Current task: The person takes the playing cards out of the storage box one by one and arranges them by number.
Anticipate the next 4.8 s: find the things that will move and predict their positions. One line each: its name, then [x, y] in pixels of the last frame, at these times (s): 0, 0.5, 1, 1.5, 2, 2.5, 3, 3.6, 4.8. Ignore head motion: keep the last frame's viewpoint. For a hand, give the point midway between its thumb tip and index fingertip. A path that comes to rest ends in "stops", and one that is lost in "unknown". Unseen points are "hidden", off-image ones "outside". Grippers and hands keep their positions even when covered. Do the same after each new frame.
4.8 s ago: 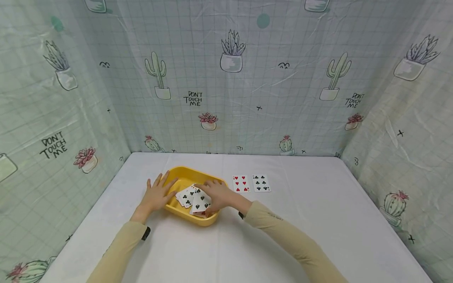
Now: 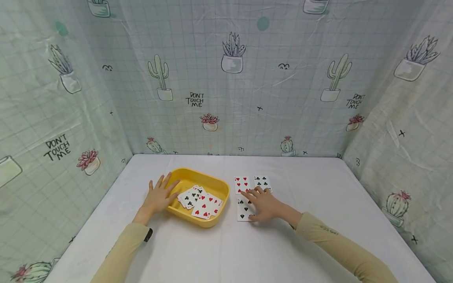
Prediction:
right hand: [243, 206] [238, 198] [225, 192] [216, 191] [206, 196] [199, 201] stops

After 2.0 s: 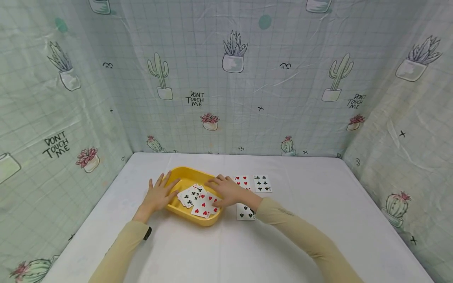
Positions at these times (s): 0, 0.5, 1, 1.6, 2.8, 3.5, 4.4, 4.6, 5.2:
five of hearts card: [203, 204] [203, 204] [203, 205] [203, 204] [202, 202] [207, 199] [222, 193] [225, 192] [242, 192]
right hand: [206, 195] [199, 200] [199, 203] [199, 203] [199, 201] [205, 197] [218, 191] [223, 191] [241, 192]

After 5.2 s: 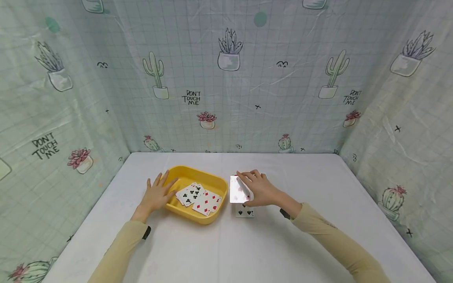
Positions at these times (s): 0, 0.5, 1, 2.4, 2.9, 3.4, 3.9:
five of hearts card: [240, 189] [252, 199] [262, 203] [266, 204] stops
right hand: [239, 189] [253, 199] [261, 202] [265, 204] [265, 204] [259, 199] [249, 193]

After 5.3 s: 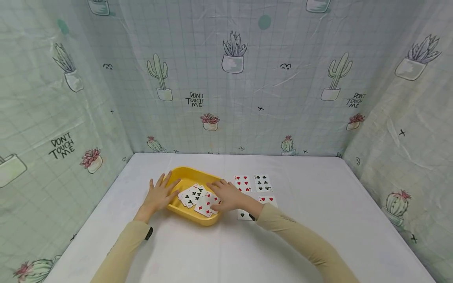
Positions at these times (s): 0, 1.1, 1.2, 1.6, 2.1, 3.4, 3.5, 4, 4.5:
five of diamonds card: [209, 204] [206, 206] [206, 205] [205, 205] [204, 205] [206, 198] [208, 197] [218, 193] [229, 192]
right hand: [207, 195] [200, 204] [201, 204] [202, 204] [201, 203] [205, 197] [206, 196] [215, 193] [226, 191]

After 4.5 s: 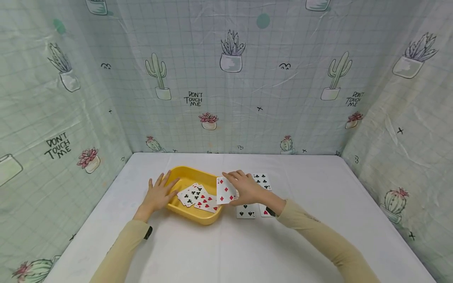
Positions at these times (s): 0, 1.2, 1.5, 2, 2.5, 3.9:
five of diamonds card: [226, 190] [267, 200] [275, 201] [287, 205] [289, 205] [290, 204]
right hand: [224, 189] [266, 201] [274, 201] [286, 204] [289, 204] [285, 201]

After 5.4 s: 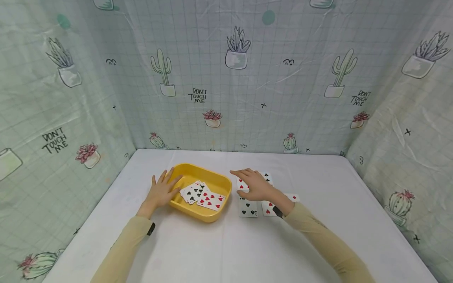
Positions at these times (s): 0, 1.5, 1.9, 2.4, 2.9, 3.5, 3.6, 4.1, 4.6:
right hand: [232, 183] [195, 191] [196, 196] [200, 199] [200, 204] [206, 202] [205, 202] stops

